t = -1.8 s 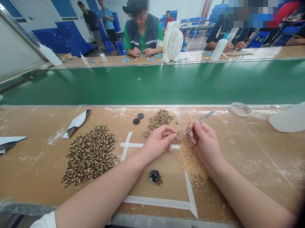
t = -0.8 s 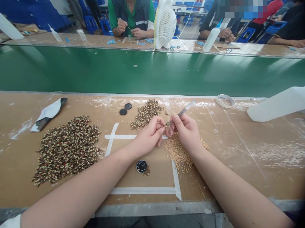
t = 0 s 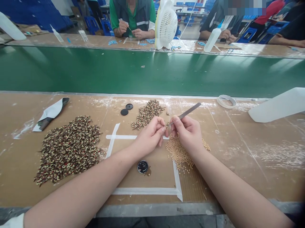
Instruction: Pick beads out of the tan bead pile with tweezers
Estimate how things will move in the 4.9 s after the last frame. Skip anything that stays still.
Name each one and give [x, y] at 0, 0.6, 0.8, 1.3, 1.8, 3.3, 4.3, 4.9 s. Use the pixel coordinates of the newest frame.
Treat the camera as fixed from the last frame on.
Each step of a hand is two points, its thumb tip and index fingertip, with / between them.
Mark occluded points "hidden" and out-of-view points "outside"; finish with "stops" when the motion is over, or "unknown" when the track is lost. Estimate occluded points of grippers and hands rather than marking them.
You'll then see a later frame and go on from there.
metal tweezers: [184, 114] [185, 113] [191, 110] [180, 114] [177, 116] [185, 121] [187, 121] [187, 122]
left hand: [165, 128]/[165, 128] [166, 128]/[165, 126] [165, 127]/[165, 125] [161, 129]/[162, 129] [162, 126]/[164, 122] [163, 119]/[163, 128] [164, 121]/[166, 130] [159, 120]/[158, 125]
right hand: [174, 117]/[171, 125] [174, 116]/[172, 124] [180, 113]/[178, 119] [173, 119]/[179, 127] [171, 122]/[179, 129] [172, 123]/[168, 121] [172, 123]/[169, 125] [171, 126]/[174, 137]

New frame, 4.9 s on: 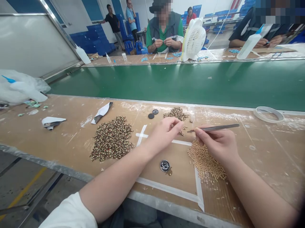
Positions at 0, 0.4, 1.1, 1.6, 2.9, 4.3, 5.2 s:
metal tweezers: [213, 129] [197, 136] [182, 153] [179, 158] [214, 122] [221, 117] [205, 122]
left hand: [184, 123]/[182, 128] [131, 130]/[129, 132] [187, 119]/[184, 120] [187, 120]/[187, 119] [191, 128]/[189, 124] [189, 129]/[186, 125] [186, 127]/[187, 124]
right hand: [196, 130]/[198, 141] [184, 140]/[187, 152] [172, 163]/[172, 168] [169, 166]/[168, 170] [200, 121]/[200, 129] [208, 117]/[210, 131] [199, 128]/[207, 136]

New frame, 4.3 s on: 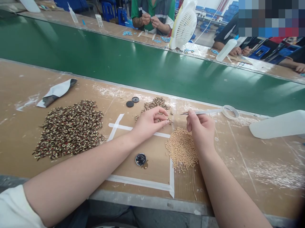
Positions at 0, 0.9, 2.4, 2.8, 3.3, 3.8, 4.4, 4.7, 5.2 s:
metal tweezers: [201, 112] [184, 116] [191, 124] [190, 126] stops
left hand: [169, 123]/[166, 118] [166, 120]/[167, 117] [170, 116]/[166, 124] stops
right hand: [189, 111]/[188, 125] [178, 121]/[184, 129] [174, 124]/[172, 120] [173, 124]/[171, 120] [174, 124]/[171, 121] stops

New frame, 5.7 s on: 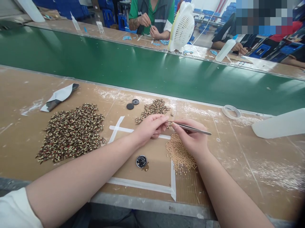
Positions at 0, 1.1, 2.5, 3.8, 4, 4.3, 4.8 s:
metal tweezers: [190, 128] [191, 128] [191, 128] [191, 128] [191, 128] [192, 127] [195, 124]
small gold metal piece: [169, 122] [169, 121] [168, 119] [164, 115] [163, 115] [165, 115] [166, 116]
left hand: [170, 117]/[166, 126] [170, 116]/[167, 125] [170, 116]/[166, 122] [164, 114]/[165, 116] [164, 114]/[165, 116] [165, 114]/[165, 117] [167, 113]/[165, 121]
right hand: [173, 125]/[171, 124] [175, 124]/[172, 123] [173, 125]/[172, 120] [174, 125]/[172, 121] [174, 125]/[172, 121] [175, 124]/[173, 120] [178, 122]/[176, 119]

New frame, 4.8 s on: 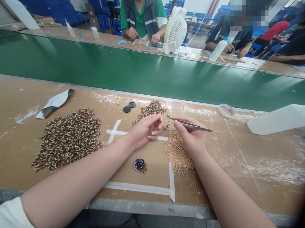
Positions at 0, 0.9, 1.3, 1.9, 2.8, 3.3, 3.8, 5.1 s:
small gold metal piece: [162, 118] [167, 127] [167, 131] [168, 125] [166, 122] [166, 122] [166, 122] [166, 124]
left hand: [162, 115]/[161, 122] [168, 126]/[162, 135] [169, 130]/[162, 138] [167, 122]/[164, 131] [166, 120]/[164, 127] stops
right hand: [174, 123]/[172, 120] [177, 125]/[173, 127] [176, 128]/[172, 131] [173, 127]/[171, 128] [177, 121]/[176, 121] [175, 122]/[173, 123] [173, 123]/[172, 124] [172, 124]/[171, 126]

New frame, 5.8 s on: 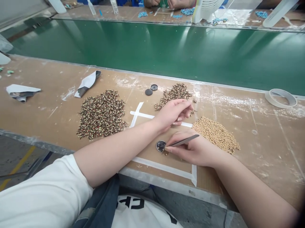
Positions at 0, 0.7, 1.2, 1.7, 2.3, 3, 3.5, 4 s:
metal tweezers: [182, 141] [195, 138] [212, 123] [209, 120] [202, 117] [232, 103] [219, 104] [215, 105]
left hand: [193, 100]/[192, 110] [199, 106]/[195, 114] [133, 121]/[133, 120] [129, 130]/[125, 129] [130, 121]/[131, 122] [188, 115]/[191, 117] [189, 114]/[189, 108] [188, 113]/[188, 107]
right hand: [167, 150]/[166, 152] [173, 143]/[173, 146] [194, 125]/[189, 128] [193, 123]/[187, 126] [190, 118]/[185, 122] [219, 97]/[209, 105] [207, 100]/[203, 109] [199, 103]/[199, 112]

